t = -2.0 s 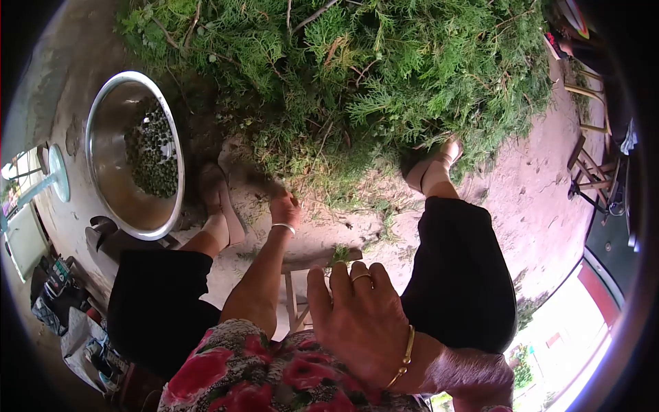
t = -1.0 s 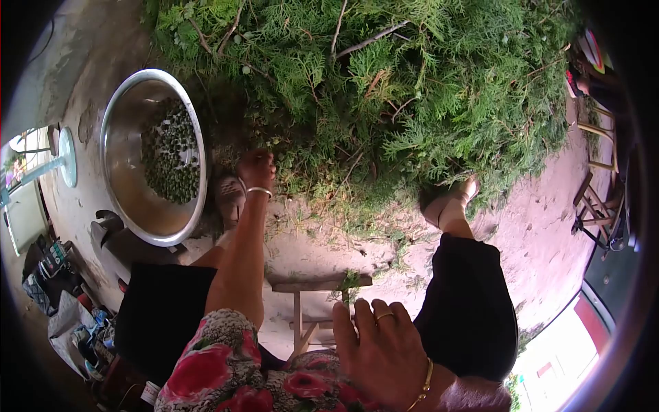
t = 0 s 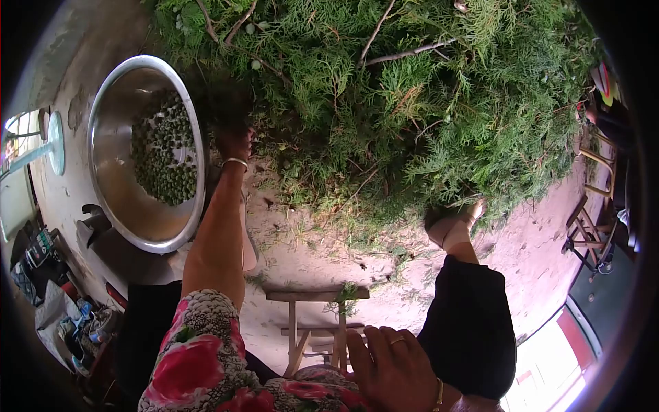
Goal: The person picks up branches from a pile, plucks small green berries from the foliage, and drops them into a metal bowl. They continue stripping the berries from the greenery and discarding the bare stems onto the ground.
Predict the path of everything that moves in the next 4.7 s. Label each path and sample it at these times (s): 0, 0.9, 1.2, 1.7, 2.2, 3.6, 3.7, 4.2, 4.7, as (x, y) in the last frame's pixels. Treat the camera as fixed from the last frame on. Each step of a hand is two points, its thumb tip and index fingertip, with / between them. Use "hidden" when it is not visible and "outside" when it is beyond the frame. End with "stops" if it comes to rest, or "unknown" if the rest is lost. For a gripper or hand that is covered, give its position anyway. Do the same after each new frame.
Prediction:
left hand: (247, 131)/(248, 134) (256, 136)/(252, 136) (257, 137)/(257, 136) (278, 145)/(276, 141) (286, 163)/(283, 163) (296, 171)/(290, 172) (290, 175)/(289, 176) (288, 171)/(275, 169) (281, 188)/(281, 188)
right hand: (364, 361)/(359, 336) (358, 356)/(359, 334) (366, 364)/(360, 335) (369, 364)/(363, 338) (368, 370)/(363, 342) (373, 371)/(369, 346) (373, 372)/(370, 347) (371, 368)/(368, 344) (374, 372)/(370, 347)

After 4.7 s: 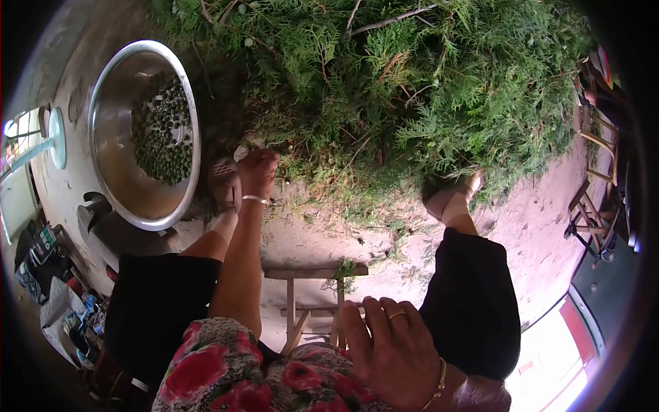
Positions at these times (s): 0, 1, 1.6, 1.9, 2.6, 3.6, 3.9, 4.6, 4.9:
thin bare twig: (358, 152) (358, 152) (358, 152) (358, 152) (359, 190) stops
left hand: (276, 159)/(276, 159) (119, 171)/(105, 150) (183, 274)/(200, 268) (248, 194)/(243, 190) (331, 229)/(349, 216) (329, 184)/(321, 181) (328, 168)/(325, 159) (280, 182)/(273, 194) (264, 169)/(263, 170)
right hand: (365, 339)/(359, 309) (395, 324)/(397, 304) (402, 328)/(401, 303) (397, 325)/(396, 298) (382, 344)/(378, 317) (385, 348)/(382, 318) (389, 345)/(386, 314) (389, 350)/(384, 320) (387, 347)/(382, 318)

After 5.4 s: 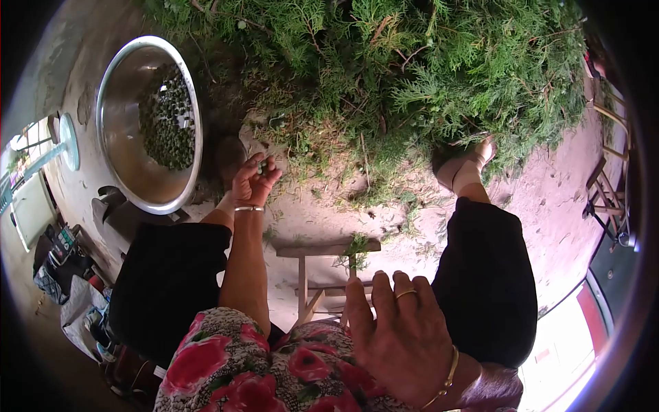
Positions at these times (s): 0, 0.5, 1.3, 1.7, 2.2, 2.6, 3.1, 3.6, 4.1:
handful of small green berries: (263, 167) hidden hidden hidden (293, 165) (283, 159) (274, 152) hidden hidden
left hand: (256, 161)/(259, 156) (275, 127)/(269, 124) (291, 153)/(290, 157) (316, 140)/(313, 138) (300, 151)/(304, 153) (323, 121)/(317, 121) (288, 148)/(276, 146) (314, 130)/(311, 129) (320, 154)/(318, 152)
right hand: (378, 319)/(369, 284) (368, 320)/(364, 285) (371, 315)/(366, 278) (368, 312)/(368, 276) (382, 312)/(376, 278) (377, 310)/(371, 275) (375, 315)/(370, 279) (377, 314)/(373, 279) (384, 304)/(380, 269)

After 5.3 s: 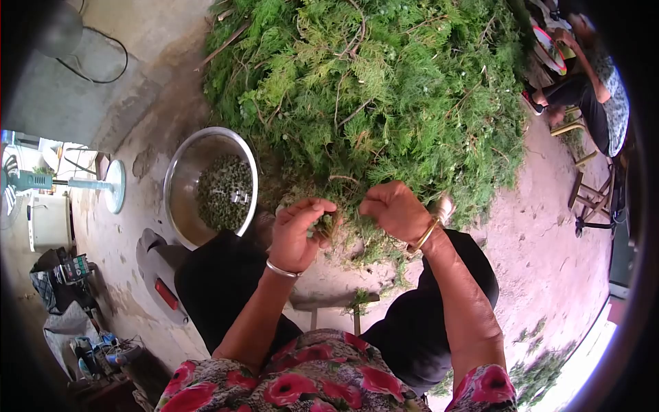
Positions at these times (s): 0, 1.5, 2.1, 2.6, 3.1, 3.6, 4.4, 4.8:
small green cypress sprig: (326, 225) (407, 195) (406, 194) (391, 193) (389, 187) (396, 181) (407, 171) (441, 166)
left hand: (316, 206)/(331, 208) (382, 284)/(381, 277) (356, 237)/(356, 233) (253, 185)/(257, 188) (334, 211)/(339, 195) (305, 226)/(305, 224) (321, 255)/(320, 248) (337, 238)/(341, 232)
right hand: (363, 207)/(364, 212) (412, 186)/(415, 183) (416, 188)/(415, 181) (400, 185)/(402, 179) (397, 185)/(399, 181) (407, 226)/(399, 220) (415, 155)/(410, 158) (459, 147)/(451, 145)

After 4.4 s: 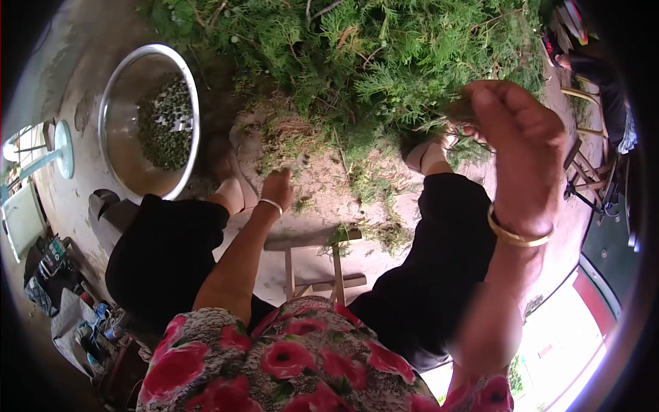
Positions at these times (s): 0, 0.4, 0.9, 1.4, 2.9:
small green cypress sprig: (460, 115) (504, 116) (502, 120) (511, 132) (496, 121)
left hand: (291, 188)/(288, 179) (310, 163)/(314, 155) (296, 159)/(299, 156) (203, 131)/(191, 123) (347, 155)/(346, 127)
right hand: (483, 91)/(468, 91) (546, 105)/(527, 90) (524, 129)/(518, 94) (539, 133)/(526, 103) (524, 109)/(510, 101)

